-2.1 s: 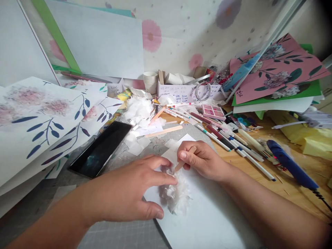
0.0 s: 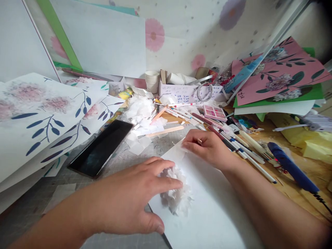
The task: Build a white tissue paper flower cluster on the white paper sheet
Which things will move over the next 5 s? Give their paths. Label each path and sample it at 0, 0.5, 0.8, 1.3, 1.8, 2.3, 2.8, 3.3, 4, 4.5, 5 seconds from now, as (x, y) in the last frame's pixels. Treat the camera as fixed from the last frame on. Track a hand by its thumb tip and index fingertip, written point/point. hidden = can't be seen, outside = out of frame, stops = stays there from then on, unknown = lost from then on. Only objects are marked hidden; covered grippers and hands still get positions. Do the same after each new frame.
wooden craft stick: (199, 142) (200, 157) (189, 156) (184, 165) (188, 163) (188, 163) (201, 140) (188, 151) (194, 155) (183, 163) (181, 167)
small white tissue square: (182, 149) (181, 157) (179, 169) (177, 174) hidden hidden hidden hidden hidden hidden hidden
small white tissue square: hidden hidden hidden hidden hidden (176, 153) (176, 153) (175, 154) (177, 156) (175, 171) hidden
left hand: (157, 232)/(183, 188) (157, 232)/(182, 188) (157, 235)/(182, 189) (157, 233)/(184, 189) (161, 233)/(183, 191) (163, 210)/(176, 175) (154, 226)/(182, 186) (151, 231)/(179, 188) (152, 237)/(177, 192) (152, 233)/(177, 190) (154, 234)/(179, 192)
right hand: (183, 146)/(183, 151) (198, 143)/(184, 157) (188, 140)/(188, 156) (180, 148)/(188, 164) (169, 163)/(181, 174) (183, 142)/(189, 161) (188, 137)/(190, 146) (184, 154)/(181, 157) (193, 147)/(181, 157) (180, 148)/(182, 166) (173, 156)/(180, 170)

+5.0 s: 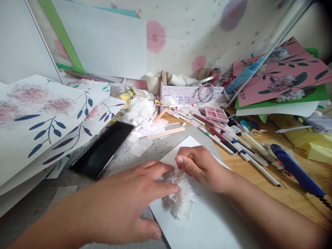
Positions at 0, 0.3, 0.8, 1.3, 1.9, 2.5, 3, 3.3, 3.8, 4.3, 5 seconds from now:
wooden craft stick: (183, 169) (184, 162) (183, 167) (185, 163) (223, 199) (201, 214) (198, 216) (220, 222) (215, 207) (225, 194) (235, 190)
white paper sheet: (205, 210) (205, 210) (205, 210) (205, 210) (215, 221) (218, 226) stops
left hand: (156, 238)/(181, 194) (159, 224)/(176, 189) (164, 198)/(175, 178) (163, 222)/(181, 189) (161, 219)/(183, 193) (161, 210)/(179, 189) (162, 222)/(186, 204) (161, 220)/(182, 197) (166, 187)/(180, 179) (172, 190)/(183, 182) (184, 245)/(183, 185)
right hand: (175, 158)/(182, 172) (168, 160)/(178, 172) (172, 148)/(180, 164) (176, 143)/(184, 161) (223, 188)/(217, 201) (206, 222)/(201, 222) (205, 227)/(201, 231) (220, 226)/(212, 230) (216, 208)/(206, 206) (227, 193)/(213, 188) (243, 187)/(223, 183)

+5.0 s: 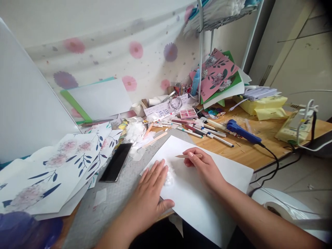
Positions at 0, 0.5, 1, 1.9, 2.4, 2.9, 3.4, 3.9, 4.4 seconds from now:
wooden craft stick: (188, 156) (184, 162) (177, 164) (176, 165) (174, 165) (177, 165) (183, 155) stops
left hand: (172, 199)/(167, 167) (169, 195)/(164, 167) (170, 196)/(165, 171) (170, 198)/(167, 173) (170, 195)/(165, 173) (166, 192)/(162, 170) (166, 184)/(161, 164) (177, 202)/(168, 166) (175, 204)/(162, 167)
right hand: (188, 152)/(184, 156) (183, 157)/(182, 164) (176, 161)/(175, 167) (176, 159)/(176, 167) (172, 160)/(173, 168) (173, 162)/(174, 169) (185, 147)/(185, 153) stops

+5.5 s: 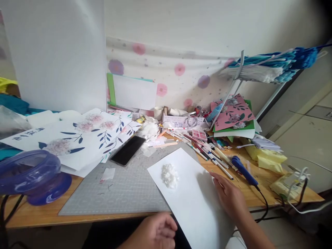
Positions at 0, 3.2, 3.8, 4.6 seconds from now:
white paper sheet: (191, 197) (181, 163) (173, 168) (172, 167)
white tissue flower cluster: (170, 176) (172, 143) (159, 148) (157, 152)
left hand: (177, 238)/(176, 231) (162, 137)/(171, 135) (157, 145)/(158, 140) (151, 140)/(160, 141)
right hand: (214, 180)/(209, 174) (186, 143)/(187, 142) (189, 141)/(190, 144) (193, 139)/(194, 140)

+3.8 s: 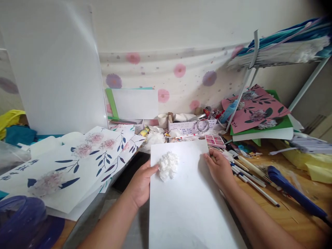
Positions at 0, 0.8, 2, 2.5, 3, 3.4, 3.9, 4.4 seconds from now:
wooden craft stick: hidden hidden hidden hidden hidden (229, 181) (223, 184) (223, 184)
white paper sheet: (188, 196) (187, 196) (185, 197) (200, 218) (202, 226) stops
white tissue flower cluster: (168, 166) (167, 172) (168, 175) (179, 182) (178, 186) stops
blue hot glue gun: (294, 192) (294, 192) (294, 192) (294, 192) (294, 192) (294, 192) (294, 192) (266, 196)
left hand: (164, 167)/(164, 158) (155, 161)/(167, 159) (155, 161)/(169, 163) (169, 166)/(169, 162) (168, 175)/(170, 165) (184, 201)/(190, 180) (183, 198)/(186, 175) (183, 195)/(185, 177)
right hand: (204, 154)/(205, 158) (209, 152)/(210, 152) (233, 145)/(233, 150) (220, 184)/(220, 167) (219, 186)/(216, 167) (224, 181)/(220, 173) (300, 194)/(303, 179) unknown

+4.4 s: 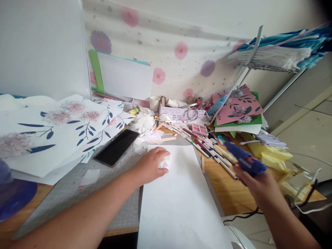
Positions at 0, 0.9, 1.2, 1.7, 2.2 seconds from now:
blue hot glue gun: (230, 170) (188, 175) stops
left hand: (165, 170)/(169, 155) (163, 161)/(166, 161) stops

